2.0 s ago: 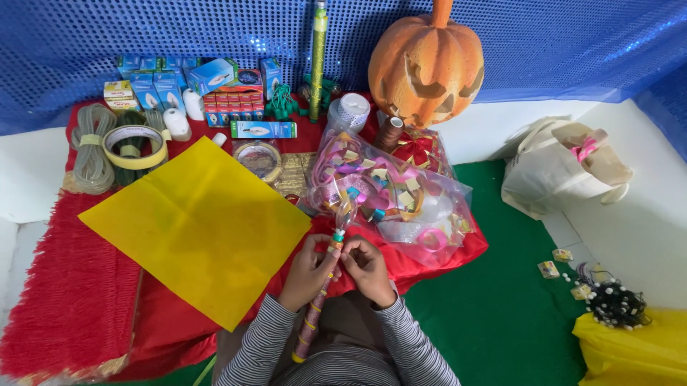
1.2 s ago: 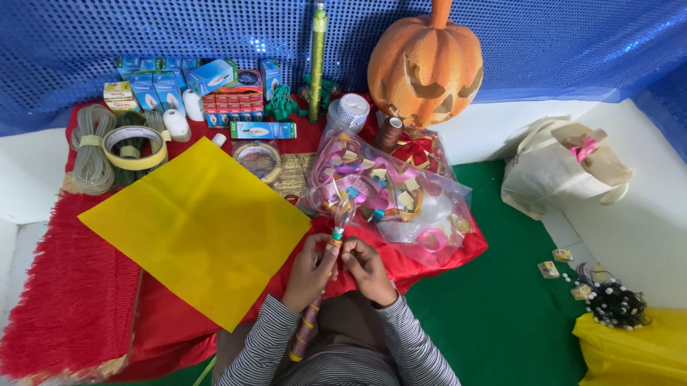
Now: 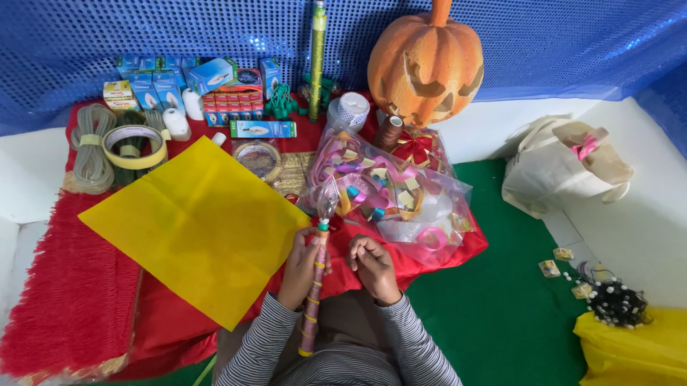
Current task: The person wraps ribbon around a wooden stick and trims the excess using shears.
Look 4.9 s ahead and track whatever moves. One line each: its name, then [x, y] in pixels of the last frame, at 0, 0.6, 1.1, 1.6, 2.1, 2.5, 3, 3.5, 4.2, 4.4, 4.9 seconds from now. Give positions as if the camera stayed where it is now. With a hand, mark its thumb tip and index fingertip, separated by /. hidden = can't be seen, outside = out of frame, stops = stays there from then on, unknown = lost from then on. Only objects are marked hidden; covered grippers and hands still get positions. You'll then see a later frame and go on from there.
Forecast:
clear plastic bag of ribbons: [386, 196] [386, 196] [386, 196] [386, 196] [386, 196] [386, 196] [386, 196] [386, 196] [386, 196] [386, 196] [381, 171]
left hand: [315, 239]/[318, 232] [320, 241]/[324, 231] [328, 245]/[333, 240] [313, 240]/[320, 233] [322, 240]/[326, 231] [332, 246]/[335, 240] [329, 244]/[335, 242] [335, 249]/[335, 240] [316, 239]/[323, 233] [318, 238]/[325, 231] [312, 238]/[324, 245]
right hand: [360, 247]/[355, 253] [349, 248]/[346, 240] [336, 248]/[331, 244] [342, 243]/[333, 240] [334, 249]/[330, 247] [332, 252]/[335, 263] [344, 260]/[340, 265] [346, 254]/[349, 263] [340, 239]/[342, 244] [347, 234]/[349, 224] [350, 224]/[354, 221]

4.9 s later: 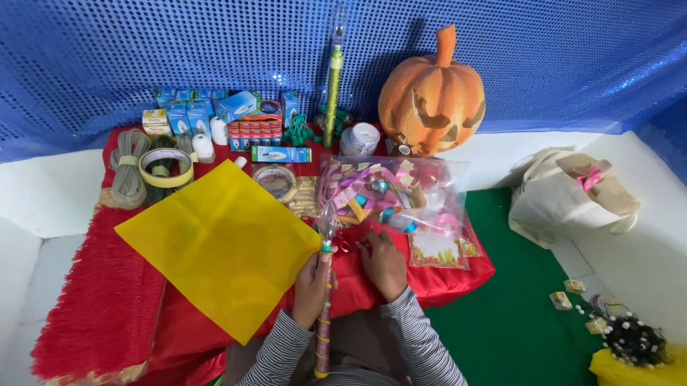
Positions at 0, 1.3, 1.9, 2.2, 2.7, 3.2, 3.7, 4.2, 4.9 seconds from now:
scissors with black and red handles: [360, 246] [374, 257] [386, 262] [383, 260] [396, 266] [402, 282] [385, 302] [352, 319] [346, 313]
left hand: [326, 257]/[336, 265] [329, 258]/[335, 256] [334, 262]/[339, 255] [328, 263]/[335, 258] [320, 257]/[332, 252] [318, 260]/[340, 256] [317, 260]/[340, 256] [317, 261]/[331, 262] [318, 262]/[332, 269]
right hand: [361, 246]/[365, 243] [357, 241]/[357, 238] [386, 302]/[375, 279] [369, 270]/[369, 251] [404, 277]/[405, 265] [409, 301]/[413, 285] [384, 329]/[380, 311] [348, 363]/[352, 323] [340, 351]/[348, 318]

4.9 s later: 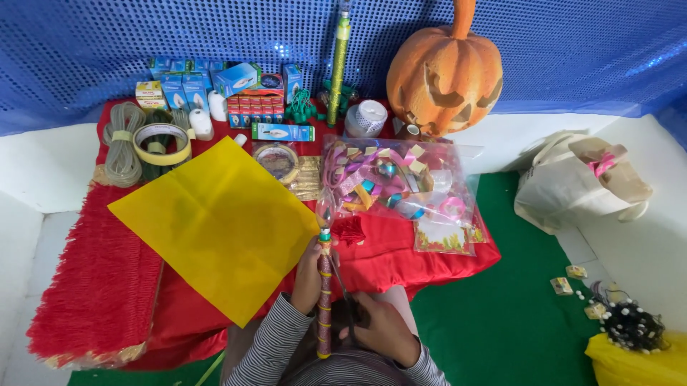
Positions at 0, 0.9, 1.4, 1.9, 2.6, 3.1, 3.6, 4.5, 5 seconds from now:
scissors with black and red handles: [346, 296] [346, 296] [361, 289] [340, 302] [340, 300] [340, 302] [339, 300] [341, 298] [348, 296]
right hand: [338, 334]/[348, 302] [336, 325]/[347, 297] [346, 317]/[355, 300] [326, 345]/[343, 318] [324, 342]/[343, 316] [322, 345]/[344, 324] [322, 341]/[343, 321] [331, 330]/[343, 315] [334, 323]/[342, 310]

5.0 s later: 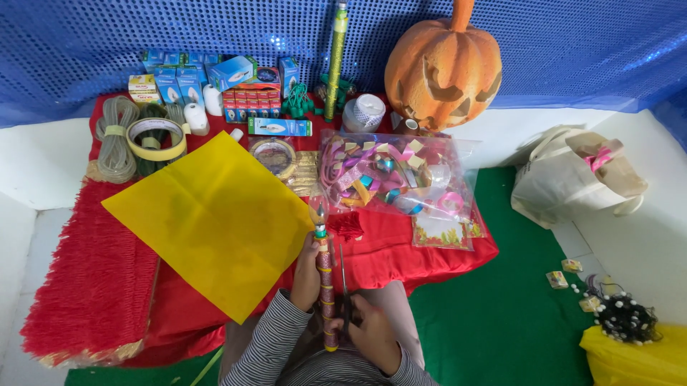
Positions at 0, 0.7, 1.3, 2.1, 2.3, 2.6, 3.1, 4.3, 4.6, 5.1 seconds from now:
scissors with black and red handles: [346, 293] [338, 292] [339, 293] [339, 293] [344, 293] [338, 295] [338, 294] [343, 294] [348, 291] [373, 275]
left hand: [315, 242]/[328, 242] [316, 242]/[328, 235] [317, 243]/[330, 243] [315, 243]/[330, 238] [316, 242]/[328, 237] [316, 242]/[330, 236] [318, 242]/[331, 242] [332, 248]/[333, 246] [336, 251]/[332, 242] [336, 253]/[332, 241]
right hand: [331, 320]/[340, 306] [323, 327]/[342, 312] [324, 325]/[342, 305] [324, 325]/[340, 310] [330, 322]/[342, 305] [321, 333]/[339, 312] [321, 329]/[337, 305] [326, 324]/[340, 309] [330, 319]/[342, 306] [359, 292]/[374, 280]

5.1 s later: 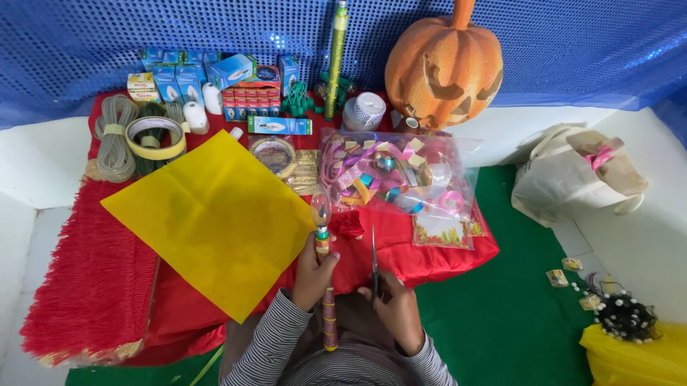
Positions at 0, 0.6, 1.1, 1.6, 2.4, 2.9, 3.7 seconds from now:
ribbon-wrapped stick with bulb tip: [326, 281] [326, 283] [328, 279] [326, 278] [310, 260] [314, 259] [317, 270]
scissors with black and red handles: [375, 273] [405, 256] [403, 256] [403, 253] [401, 252] stops
left hand: [337, 252]/[333, 240] [340, 254]/[321, 228] [340, 249]/[328, 231] [334, 244]/[331, 229] [291, 234]/[299, 221] [296, 232]/[297, 219] [321, 240]/[312, 226]
right hand: [361, 291]/[375, 279] [393, 277]/[418, 272] [414, 278]/[418, 268] [415, 275]/[418, 273] [413, 274]/[419, 271] [406, 256]/[412, 247] [354, 241]/[354, 236]

